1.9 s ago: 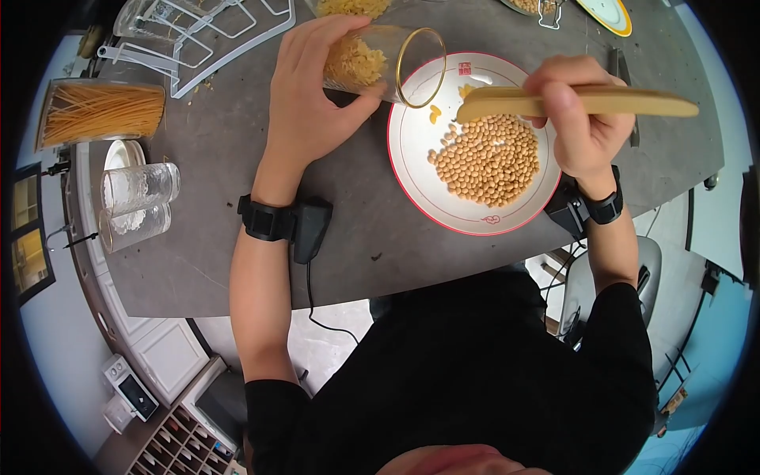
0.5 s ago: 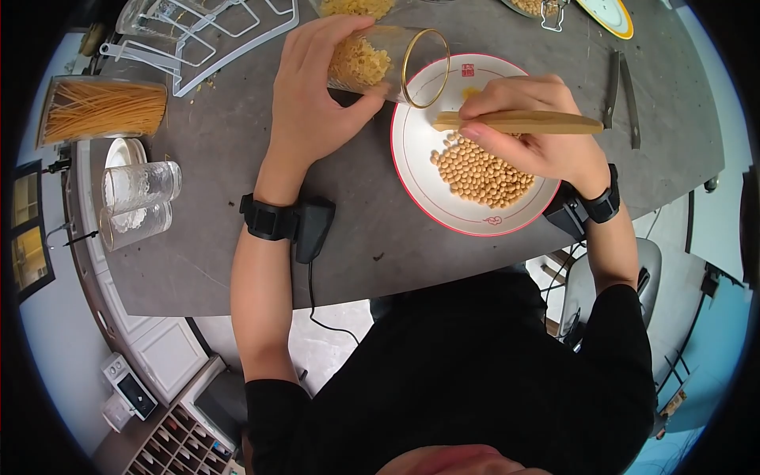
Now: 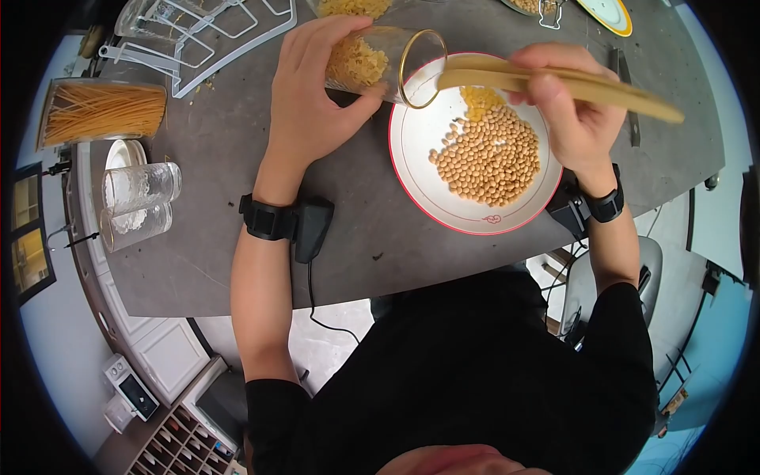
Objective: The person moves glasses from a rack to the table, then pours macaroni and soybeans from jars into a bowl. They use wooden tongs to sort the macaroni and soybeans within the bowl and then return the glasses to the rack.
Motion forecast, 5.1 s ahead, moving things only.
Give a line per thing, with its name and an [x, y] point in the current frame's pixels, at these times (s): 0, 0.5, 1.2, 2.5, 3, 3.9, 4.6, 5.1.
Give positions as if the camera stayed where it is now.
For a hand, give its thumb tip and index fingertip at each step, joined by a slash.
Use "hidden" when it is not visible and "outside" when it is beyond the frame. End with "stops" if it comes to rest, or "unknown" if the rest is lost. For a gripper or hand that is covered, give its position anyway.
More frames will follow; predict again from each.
wooden tongs: [560, 85] [528, 78] [533, 51] [520, 102] [554, 58] [523, 90] [524, 98] [537, 71]
right hand: [526, 76]/[518, 65] [486, 84]/[498, 87] [500, 60]/[514, 71] [467, 110]/[485, 115] [541, 49]/[519, 34] [477, 98]/[476, 87] [477, 107]/[481, 100] [495, 78]/[495, 73]

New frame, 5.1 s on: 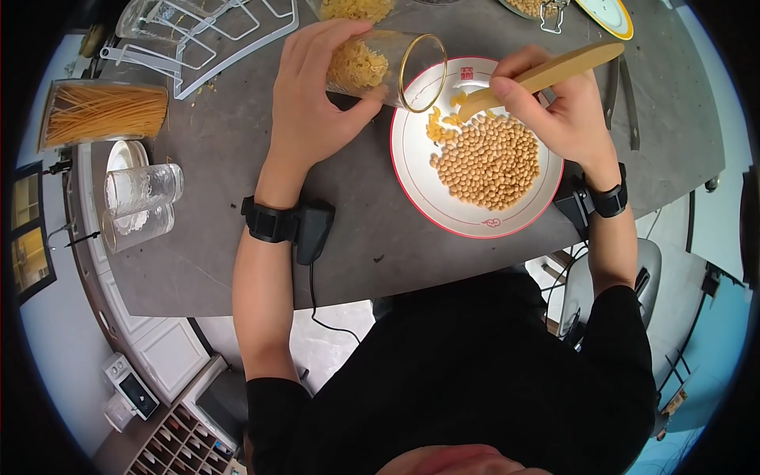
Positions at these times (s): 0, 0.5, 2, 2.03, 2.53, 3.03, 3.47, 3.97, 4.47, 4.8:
wooden tongs: [538, 77] [527, 100] [568, 89] [559, 86] [545, 80] [540, 74] [541, 78] [547, 80] [530, 84] [536, 81]
right hand: [496, 84]/[496, 79] [476, 113]/[486, 103] [511, 91]/[502, 75] [509, 89]/[498, 69] [501, 92]/[516, 91] [501, 86]/[515, 86] [504, 86]/[509, 79] [499, 79]/[501, 75] [487, 94]/[493, 85] [491, 90]/[503, 86]

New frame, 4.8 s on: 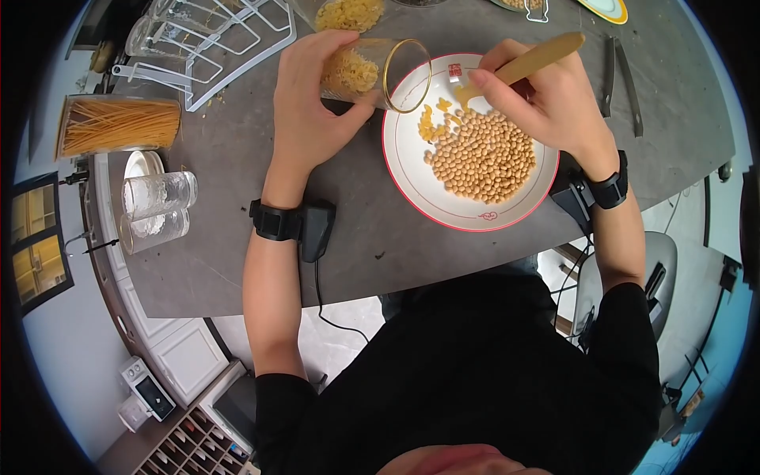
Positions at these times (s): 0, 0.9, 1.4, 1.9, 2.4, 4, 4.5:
wooden tongs: [518, 69] [541, 66] [512, 74] [528, 59] [511, 80] [528, 81] [518, 84]
right hand: [473, 83]/[487, 78] [492, 66]/[490, 65] [473, 87]/[479, 83] [506, 52]/[486, 53] [468, 98]/[480, 95] [475, 88]/[477, 85] [472, 93]/[471, 89]

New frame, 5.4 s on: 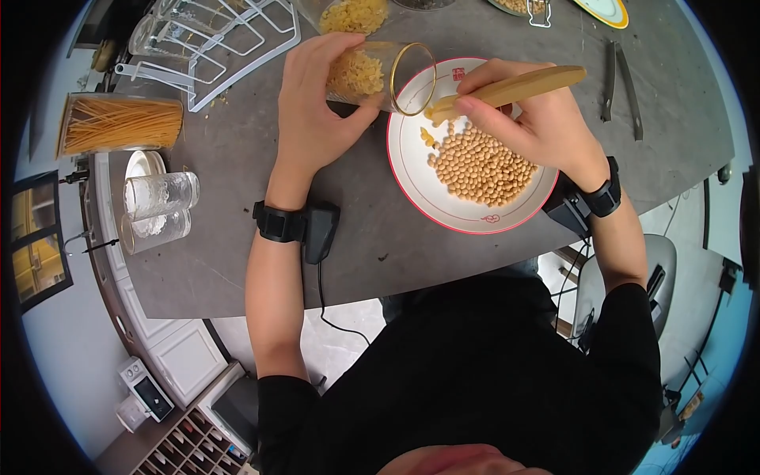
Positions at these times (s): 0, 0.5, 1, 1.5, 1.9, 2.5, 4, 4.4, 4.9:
wooden tongs: [506, 91] [501, 99] [502, 105] [506, 77] [506, 85] [508, 91] [538, 80] [498, 98] [529, 88]
right hand: [460, 108]/[474, 108] [456, 116]/[473, 112] [458, 123]/[475, 117] [459, 94]/[469, 87] [462, 98]/[477, 91] [460, 106]/[475, 99] [493, 82]/[485, 77] [452, 117]/[460, 108] [485, 94]/[482, 79]

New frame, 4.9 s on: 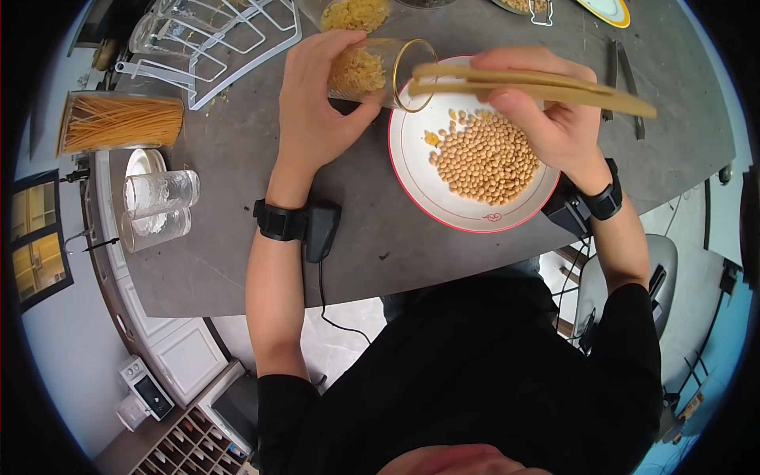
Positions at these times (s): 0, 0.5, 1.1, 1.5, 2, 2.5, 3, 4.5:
wooden tongs: [532, 85] [496, 105] [500, 100] [497, 111] [546, 85] [506, 115] [500, 124] [541, 67]
right hand: [487, 91]/[484, 76] [450, 128]/[466, 122] [450, 120]/[468, 116] [448, 133]/[463, 121] [498, 86]/[489, 77] [469, 130]/[467, 124] [462, 139]/[462, 130] [494, 63]/[486, 49]

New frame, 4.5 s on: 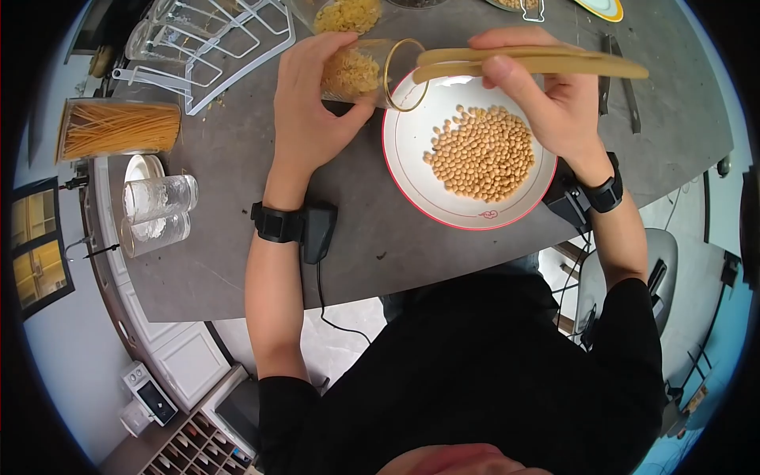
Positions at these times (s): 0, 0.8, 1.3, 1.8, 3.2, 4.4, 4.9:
gold-rimmed drinking glass: [374, 71] [374, 72] [374, 72] [374, 72] [352, 58] outside outside
wooden tongs: [531, 62] [514, 59] [507, 65] [503, 64] [492, 87] [490, 84] [479, 80]
portion of yellow macaroni: [351, 72] [352, 74] [351, 73] [351, 73] [340, 64] [233, 39] outside
left hand: [368, 92]/[356, 38] [368, 91]/[356, 38] [369, 92]/[356, 38] [368, 91]/[356, 37] [362, 90]/[326, 30] [276, 14]/outside outside
right hand: [483, 60]/[475, 46] [477, 77]/[502, 86] [472, 82]/[505, 92] [472, 83]/[481, 76] [466, 116]/[479, 111] [456, 99]/[477, 96] [459, 95]/[480, 95]

